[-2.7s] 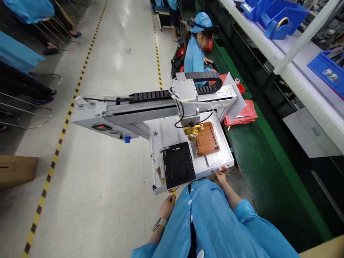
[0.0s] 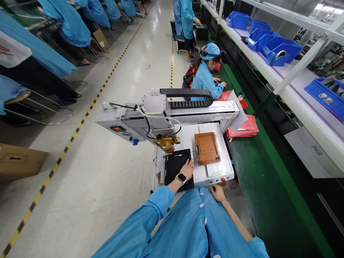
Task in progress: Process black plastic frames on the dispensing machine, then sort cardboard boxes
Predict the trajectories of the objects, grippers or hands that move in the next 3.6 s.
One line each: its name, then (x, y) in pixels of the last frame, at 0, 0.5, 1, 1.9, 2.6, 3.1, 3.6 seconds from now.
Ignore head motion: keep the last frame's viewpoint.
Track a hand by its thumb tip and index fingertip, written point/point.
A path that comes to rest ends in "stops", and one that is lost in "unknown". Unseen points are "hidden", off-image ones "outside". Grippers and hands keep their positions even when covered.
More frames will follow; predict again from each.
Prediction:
black plastic frame: (178, 170) (179, 170) (178, 172) (209, 173) (199, 186) (235, 178) (266, 174)
left hand: (192, 174)/(194, 168) (190, 170)/(192, 167) (181, 171)/(185, 170) (199, 166)/(201, 161) (193, 154)/(196, 141) (240, 146)/(241, 133) (268, 138)/(265, 130)
right hand: (211, 188)/(210, 190) (196, 182)/(195, 180) (182, 189)/(179, 185) (213, 200)/(209, 197) (207, 225)/(201, 217) (246, 224)/(244, 213) (284, 208)/(284, 201)

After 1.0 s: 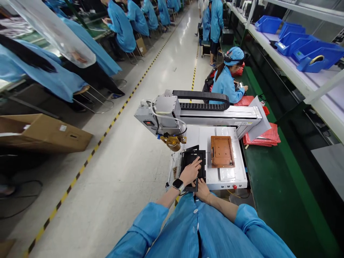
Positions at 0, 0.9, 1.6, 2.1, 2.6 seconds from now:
black plastic frame: (192, 171) (224, 178) (221, 191) (259, 191) (293, 193)
left hand: (196, 170)/(200, 170) (214, 169)/(216, 164) (219, 159)/(223, 146) (269, 158)/(271, 144) (299, 153)/(294, 143)
right hand: (194, 188)/(192, 184) (229, 207)/(225, 203) (224, 232)/(220, 222) (267, 243)/(266, 231) (315, 238)/(315, 228)

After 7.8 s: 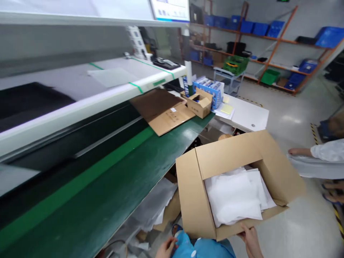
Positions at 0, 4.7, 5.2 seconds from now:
cardboard box with white sheets: (236, 192) (151, 151) (151, 151)

